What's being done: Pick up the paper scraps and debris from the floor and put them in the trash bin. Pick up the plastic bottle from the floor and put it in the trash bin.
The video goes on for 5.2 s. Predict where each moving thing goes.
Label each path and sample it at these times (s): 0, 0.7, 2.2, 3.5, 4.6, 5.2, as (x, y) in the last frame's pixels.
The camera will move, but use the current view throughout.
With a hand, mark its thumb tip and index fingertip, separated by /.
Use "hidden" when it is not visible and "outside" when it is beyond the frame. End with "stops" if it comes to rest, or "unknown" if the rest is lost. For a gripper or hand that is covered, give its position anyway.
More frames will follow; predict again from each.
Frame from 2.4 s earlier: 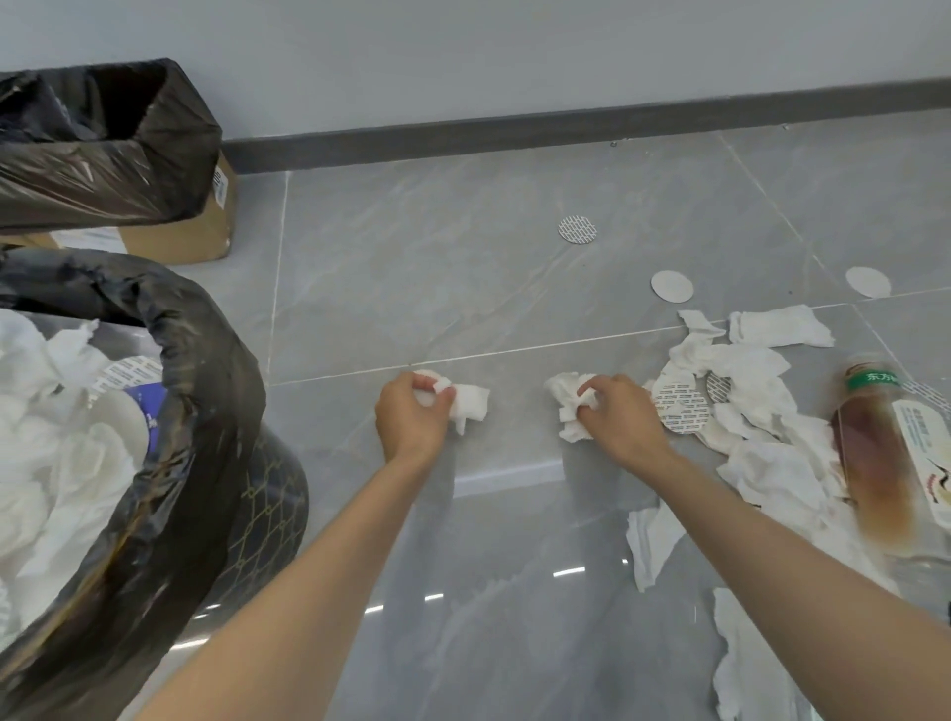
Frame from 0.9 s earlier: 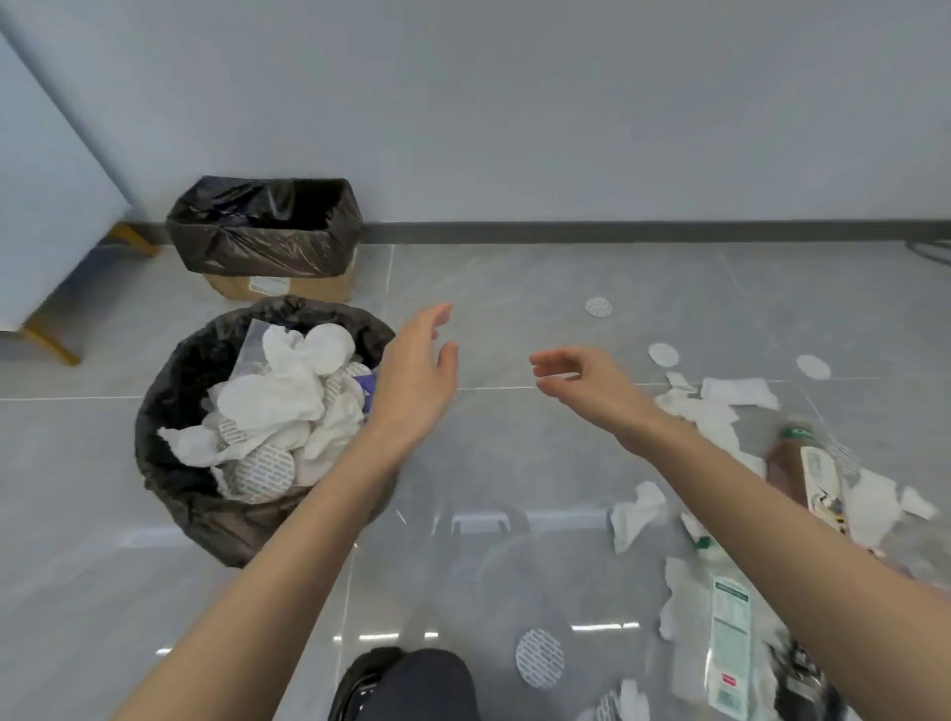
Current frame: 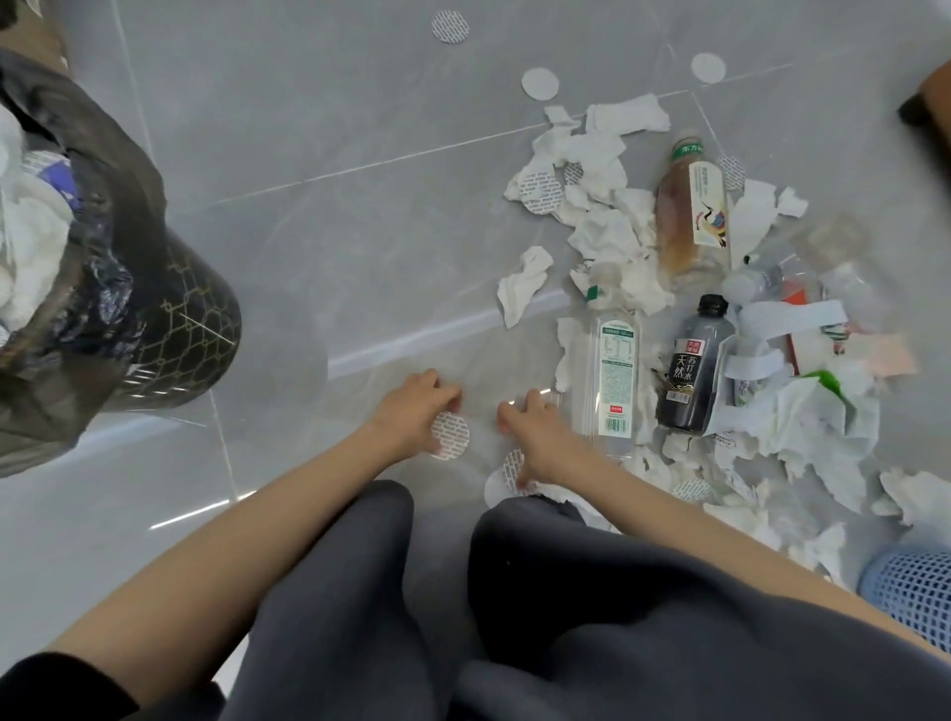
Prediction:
round printed paper seal: (447, 436) (422, 389) (429, 264) hidden hidden hidden
round printed seal with paper scraps: (510, 474) (510, 452) (502, 300) outside hidden hidden
left hand: (439, 448)/(450, 407) (415, 399)/(413, 366) (422, 268)/(413, 259) outside (682, 165)/(681, 148) (672, 325)/(602, 324)
right hand: (525, 479)/(509, 426) (509, 448)/(509, 429) (503, 305)/(530, 277) outside (596, 357)/(651, 329) (612, 380)/(651, 340)

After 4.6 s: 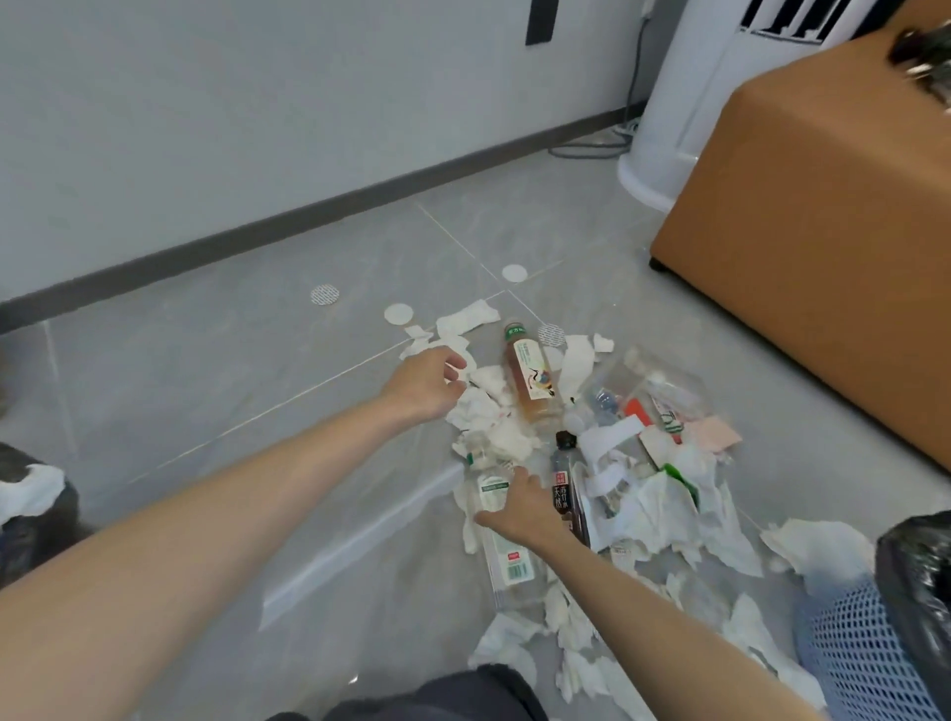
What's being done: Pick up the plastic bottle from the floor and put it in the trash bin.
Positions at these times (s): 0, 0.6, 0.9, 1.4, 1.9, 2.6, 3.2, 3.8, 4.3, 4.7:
clear plastic bottle with white cap: (502, 528) (496, 508) (486, 482) (506, 431) (708, 336) (907, 512) (860, 531) outside outside outside
small dark bottle with black cap: (569, 488) (569, 488) (569, 486) (568, 484) (861, 395) outside hidden hidden hidden hidden
left hand: (462, 378)/(464, 364) (518, 473)/(478, 484) (506, 467)/(467, 459) (533, 422)/(489, 392) (798, 331)/(723, 281) outside outside outside outside (853, 483)/(842, 433)
right hand: (476, 516)/(518, 476) (492, 532)/(519, 485) (560, 489)/(566, 461) (552, 483)/(586, 458) (873, 383)/(941, 364) outside outside outside outside outside

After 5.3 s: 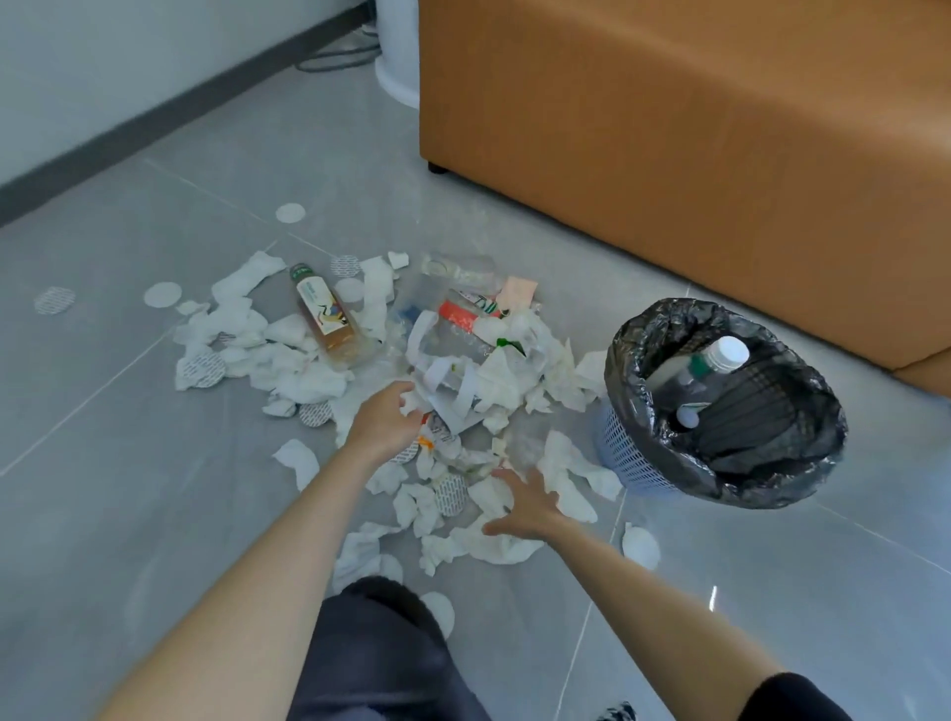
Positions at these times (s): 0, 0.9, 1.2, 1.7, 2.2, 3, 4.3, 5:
bunch of tissues and printed seals: (453, 513) (395, 500) (390, 501) (358, 420) outside outside outside hidden
left hand: (420, 407)/(412, 380) (357, 526)/(365, 505) (345, 520)/(359, 516) (309, 406)/(304, 405) outside outside outside (46, 349)/(81, 319)
right hand: (477, 528)/(491, 470) (422, 532)/(400, 492) (417, 526)/(406, 494) (399, 391)/(414, 381) outside outside outside (364, 468)/(344, 468)

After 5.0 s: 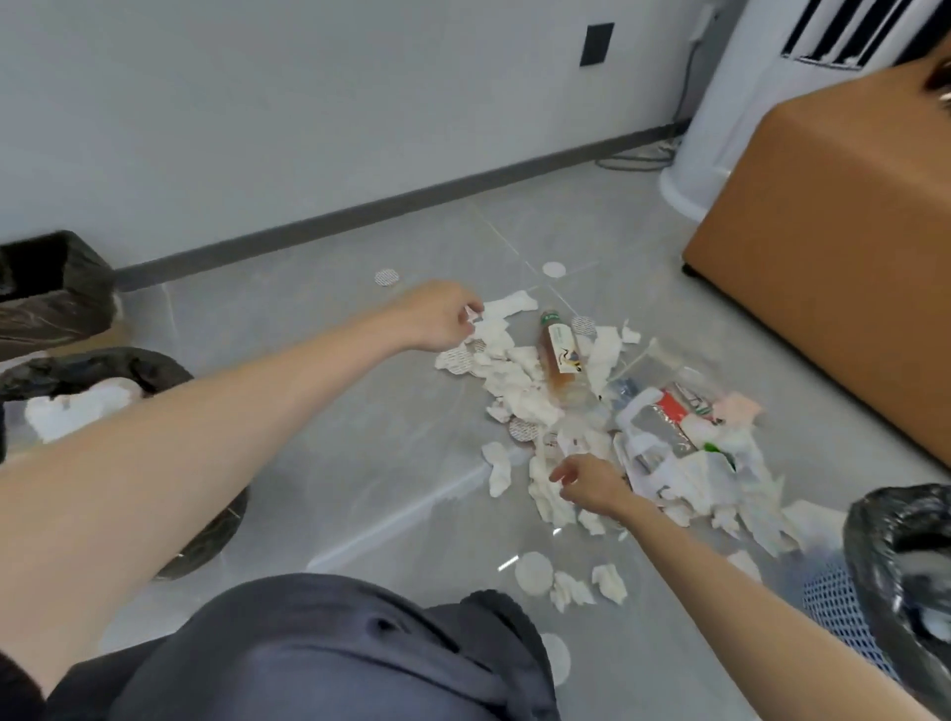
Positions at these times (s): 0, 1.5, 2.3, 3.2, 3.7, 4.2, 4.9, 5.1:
round white paper seal: (533, 572) (539, 567) (515, 531) (501, 470) (423, 302) (47, 362) hidden hidden
white round seal with tissue scraps: (571, 592) (577, 585) (591, 548) (548, 484) (483, 319) (131, 341) hidden hidden
black gold-patterned trash bin with liner: (119, 453) (119, 453) (119, 453) (119, 453) (119, 453) (119, 453) (69, 485) (81, 482)
left hand: (465, 315)/(478, 304) (530, 561)/(539, 530) (514, 541)/(507, 515) (500, 477)/(495, 465) (427, 313)/(425, 313) (65, 359)/(66, 365) (167, 476)/(117, 420) (204, 506)/(161, 438)
right hand: (569, 490)/(550, 482) (571, 594)/(572, 570) (581, 550)/(591, 540) (540, 485)/(539, 477) (476, 306)/(472, 304) (104, 340)/(118, 337) (185, 390)/(163, 369) (230, 375)/(205, 355)

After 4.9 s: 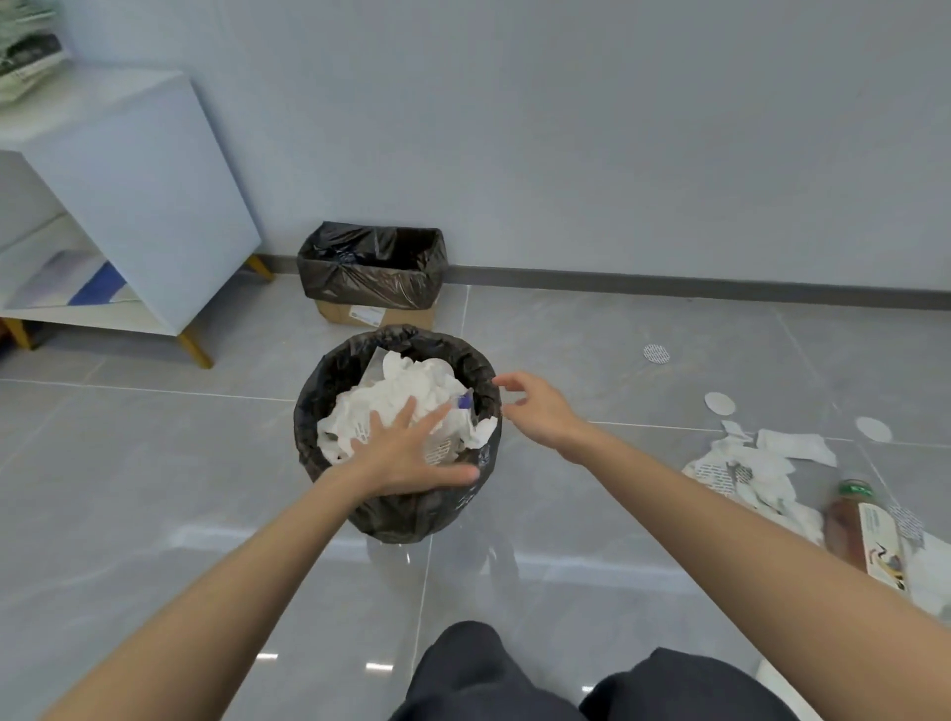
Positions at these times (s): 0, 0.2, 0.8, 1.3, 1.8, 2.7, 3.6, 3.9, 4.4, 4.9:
black gold-patterned trash bin with liner: (397, 434) (395, 432) (506, 410) (634, 415) (619, 408) stops
bunch of torn white tissues: (788, 557) (788, 557) (788, 557) (788, 557) (788, 557) (788, 550) (900, 528) (902, 404) (671, 382) (657, 378)
left hand: (473, 475)/(450, 402) (476, 510)/(462, 429) (581, 454)/(580, 432) (733, 491)/(715, 424) (883, 541)/(881, 496) (750, 547)/(792, 520) (825, 504)/(845, 500) (836, 374)/(839, 370) (644, 387)/(621, 349) (813, 426)/(821, 398)
right hand: (510, 406)/(497, 378) (546, 409)/(531, 381) (713, 444)/(704, 411) (904, 552)/(901, 520) outside/(950, 632) (796, 605)/(786, 570) outside outside (730, 398)/(727, 360) (909, 498)/(888, 473)

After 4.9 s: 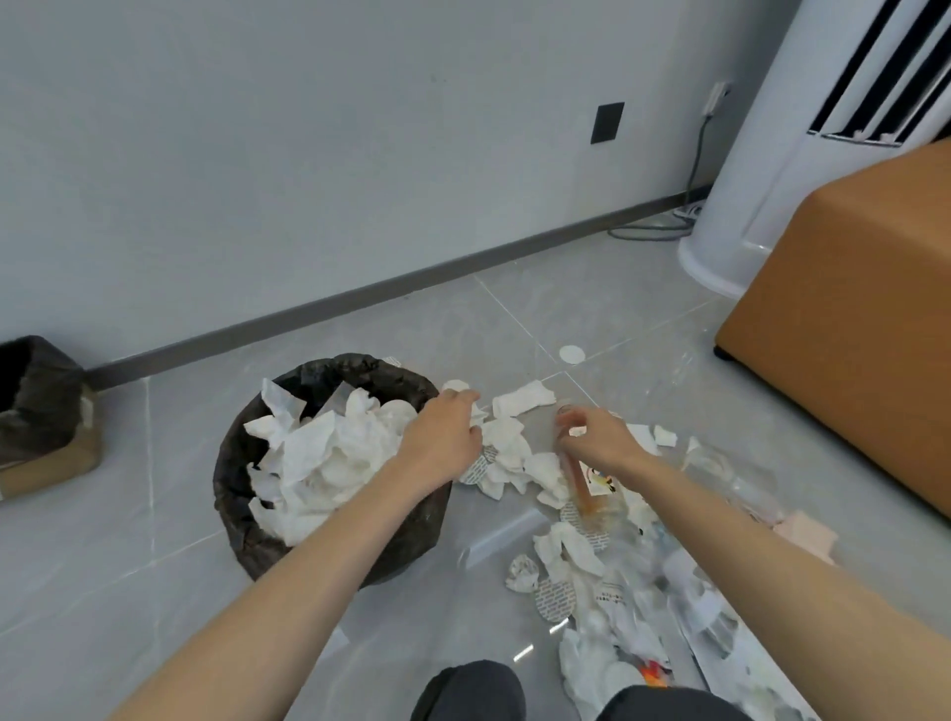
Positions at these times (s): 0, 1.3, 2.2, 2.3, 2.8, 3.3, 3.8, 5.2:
bunch of white paper scraps: (502, 453) (495, 452) (534, 394) (531, 375) (317, 331) (331, 440) (341, 449) (332, 446)
left hand: (473, 420)/(475, 386) (488, 494)/(485, 466) (506, 405)/(500, 399) (490, 384)/(485, 378) (274, 360)/(264, 354) (297, 438)/(261, 384) (351, 484)/(367, 445) (511, 396)/(518, 366)
right hand: (569, 441)/(554, 421) (533, 482)/(528, 454) (547, 398)/(545, 388) (532, 374)/(530, 361) (319, 321)/(319, 303) (395, 423)/(384, 376) (403, 439)/(391, 422) (611, 446)/(612, 423)

